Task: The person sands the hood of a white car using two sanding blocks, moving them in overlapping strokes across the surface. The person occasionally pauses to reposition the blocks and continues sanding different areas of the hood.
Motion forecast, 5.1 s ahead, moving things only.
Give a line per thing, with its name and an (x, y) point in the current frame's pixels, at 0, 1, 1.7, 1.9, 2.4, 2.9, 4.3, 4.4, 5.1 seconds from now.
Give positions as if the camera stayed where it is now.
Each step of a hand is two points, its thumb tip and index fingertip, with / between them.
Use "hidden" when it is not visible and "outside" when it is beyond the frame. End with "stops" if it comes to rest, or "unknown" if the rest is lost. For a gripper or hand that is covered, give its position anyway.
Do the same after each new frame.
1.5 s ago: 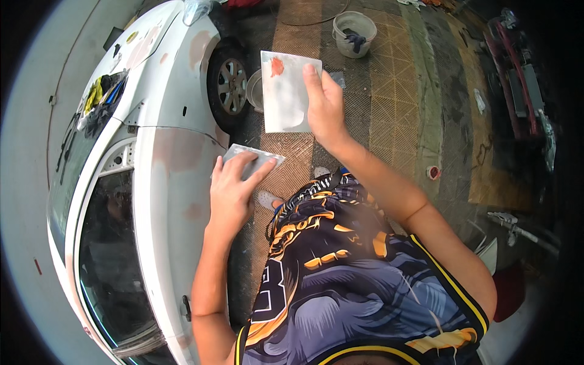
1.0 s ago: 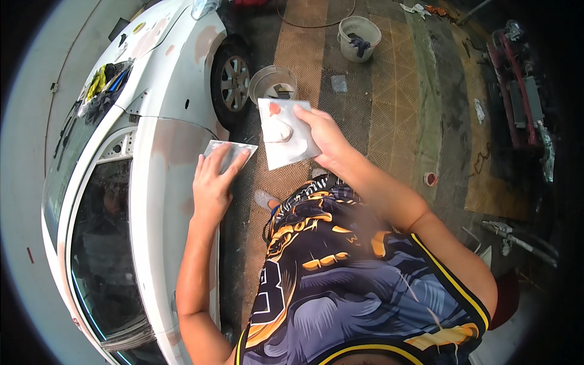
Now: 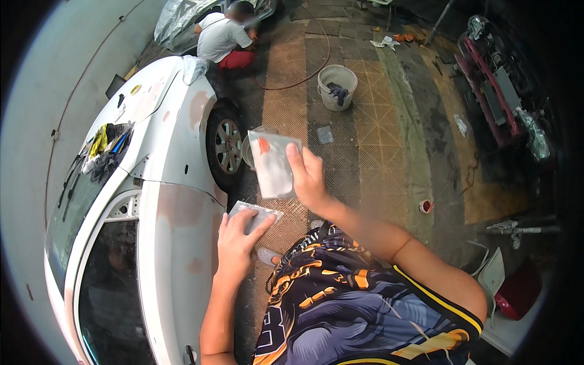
metal putty spreader with filler and orange hardener: (275, 164) (266, 189) (272, 176) (274, 176) (304, 169) (279, 183) (273, 186) (273, 187) (278, 191)
plain gray metal putty spreader: (253, 220) (238, 212) (252, 200) (208, 212) (227, 247) (238, 180) (252, 227) (255, 227) (231, 217)
left hand: (251, 240)/(272, 215) (239, 226)/(263, 204) (255, 222)/(269, 199) (208, 226)/(228, 200) (207, 273)/(214, 243) (226, 199)/(253, 170) (245, 232)/(227, 209) (257, 234)/(248, 212) (228, 229)/(239, 203)
right hand: (290, 148)/(285, 162) (266, 170)/(264, 174) (274, 159)/(263, 162) (278, 154)/(266, 157) (309, 152)/(298, 155) (292, 152)/(274, 163) (280, 162)/(265, 166) (278, 163)/(264, 168) (281, 164)/(271, 168)

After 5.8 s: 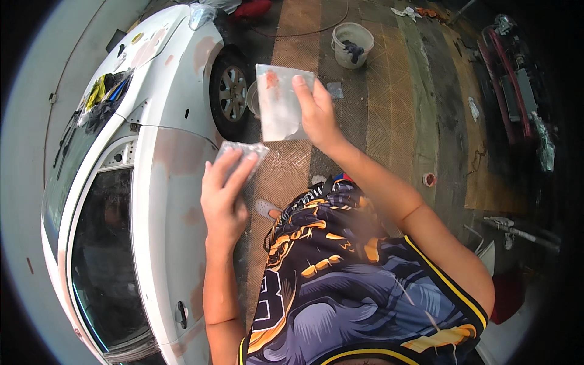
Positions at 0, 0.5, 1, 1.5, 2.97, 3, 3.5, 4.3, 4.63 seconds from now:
metal putty spreader with filler and orange hardener: (285, 102) (271, 141) (268, 134) (278, 118) (290, 89) (293, 85) (289, 125) (282, 118) (279, 124)
plain gray metal putty spreader: (240, 162) (221, 168) (243, 156) (250, 167) (253, 165) (251, 161) (226, 158) (261, 158) (270, 153)
left hand: (235, 187)/(252, 156) (220, 186)/(240, 157) (232, 180)/(262, 150) (250, 190)/(276, 164) (249, 182)/(271, 159) (249, 182)/(266, 159) (221, 177)/(243, 145) (257, 180)/(283, 155) (268, 185)/(280, 151)
right hand: (300, 81)/(287, 87) (274, 109)/(263, 114) (269, 116)/(268, 119) (289, 99)/(281, 102) (307, 74)/(295, 81) (312, 64)/(299, 71) (296, 99)/(284, 100) (296, 96)/(289, 110) (286, 103)/(273, 107)

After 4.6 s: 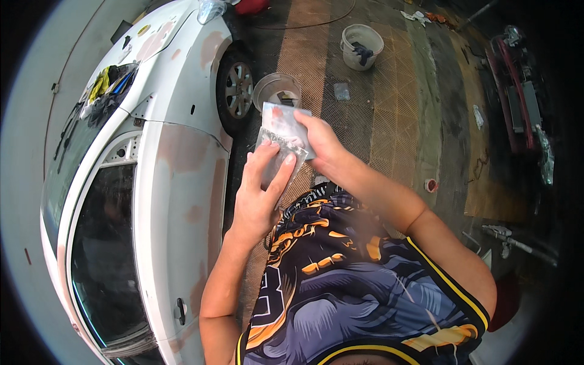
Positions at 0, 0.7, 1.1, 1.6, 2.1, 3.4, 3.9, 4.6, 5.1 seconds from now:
metal putty spreader with filler and orange hardener: (288, 128) (277, 147) (294, 112) (292, 145) (305, 128) (299, 86) (261, 79) (240, 52) (246, 8)
plain gray metal putty spreader: (279, 159) (228, 151) (262, 168) (261, 163) (237, 162) (278, 116) (236, 85) (210, 62) (230, 50)
left hand: (276, 189)/(291, 158) (222, 166)/(247, 136) (253, 187)/(284, 162) (256, 183)/(273, 157) (234, 171)/(227, 157) (272, 134)/(300, 112) (228, 107)/(241, 77) (209, 77)/(227, 52) (227, 70)/(241, 40)
right hand: (296, 108)/(282, 110) (279, 119)/(273, 123) (312, 89)/(300, 96) (295, 120)/(283, 120) (315, 108)/(302, 108) (305, 67)/(304, 78) (264, 59)/(258, 63) (236, 37)/(235, 43) outside

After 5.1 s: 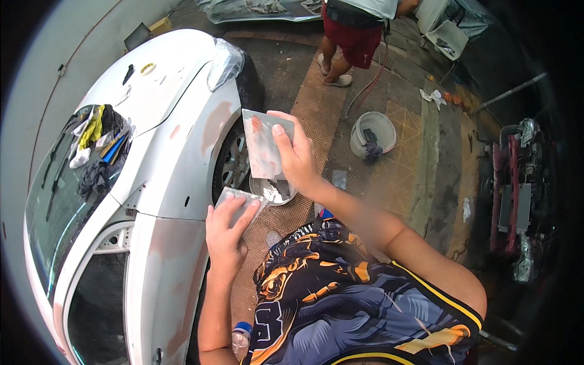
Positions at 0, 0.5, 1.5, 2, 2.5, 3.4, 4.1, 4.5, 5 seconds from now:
metal putty spreader with filler and orange hardener: (268, 146) (280, 181) (277, 166) (283, 179) (295, 151) (281, 181) (278, 157) (276, 178) (273, 174)
plain gray metal putty spreader: (240, 209) (224, 198) (251, 199) (251, 195) (262, 199) (242, 195) (245, 204) (230, 193) (249, 185)
left hand: (235, 231)/(255, 204) (221, 214)/(240, 191) (248, 227)/(268, 202) (246, 215)/(270, 195) (255, 217)/(283, 200) (236, 215)/(266, 189) (235, 224)/(264, 202) (230, 209)/(247, 188) (242, 207)/(272, 183)
right hand: (276, 127)/(270, 122) (282, 157)/(275, 156) (290, 144)/(280, 141) (286, 159)/(281, 158) (302, 138)/(299, 138) (283, 163)/(285, 155) (290, 140)/(284, 143) (280, 153)/(272, 152) (276, 160)/(274, 160)

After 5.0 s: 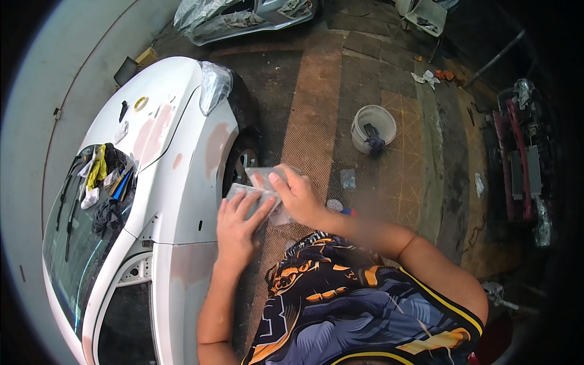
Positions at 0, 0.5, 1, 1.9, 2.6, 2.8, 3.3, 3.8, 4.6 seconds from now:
metal putty spreader with filler and orange hardener: (274, 190) (292, 175) (286, 185) (288, 189) (296, 158) (298, 159) (291, 173) (285, 174) (287, 182)
plain gray metal putty spreader: (252, 203) (280, 204) (258, 211) (243, 212) (267, 202) (280, 195) (261, 199) (261, 196) (254, 196)
left hand: (249, 225)/(274, 199) (278, 229)/(295, 200) (253, 226)/(277, 202) (241, 227)/(259, 203) (260, 226)/(288, 202) (277, 222)/(296, 198) (258, 219)/(284, 195) (262, 216)/(288, 192) (250, 214)/(268, 187)
right hand: (274, 176)/(273, 175) (296, 159)/(287, 160) (291, 167)/(287, 161) (290, 166)/(281, 163) (304, 146)/(302, 136) (305, 143)/(299, 140) (294, 155)/(291, 153) (289, 159)/(286, 154) (290, 163)/(283, 160)

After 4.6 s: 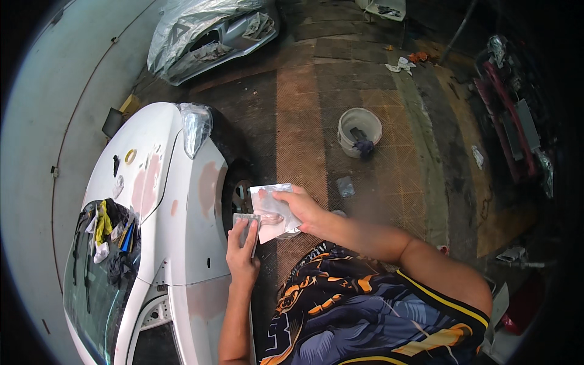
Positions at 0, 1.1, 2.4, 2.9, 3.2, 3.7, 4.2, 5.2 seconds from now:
metal putty spreader with filler and orange hardener: (275, 212) (267, 191) (262, 188) (224, 173) (217, 206) (188, 165) (185, 135) (169, 128)
plain gray metal putty spreader: (245, 232) (260, 224) (246, 208) (218, 219) (211, 231) (200, 232) (174, 140) (167, 150)
left hand: (246, 248)/(255, 222) (257, 241)/(275, 216) (255, 223)/(260, 192) (231, 237)/(222, 208) (224, 242)/(210, 220) (195, 235)/(193, 237) (180, 144)/(170, 136) (175, 151)/(164, 147)
right hand: (273, 194)/(266, 191) (270, 175)/(271, 179) (254, 172)/(251, 174) (216, 158)/(215, 158) (206, 197)/(205, 200) (176, 158)/(178, 168) (176, 131)/(180, 140) (160, 124)/(162, 133)

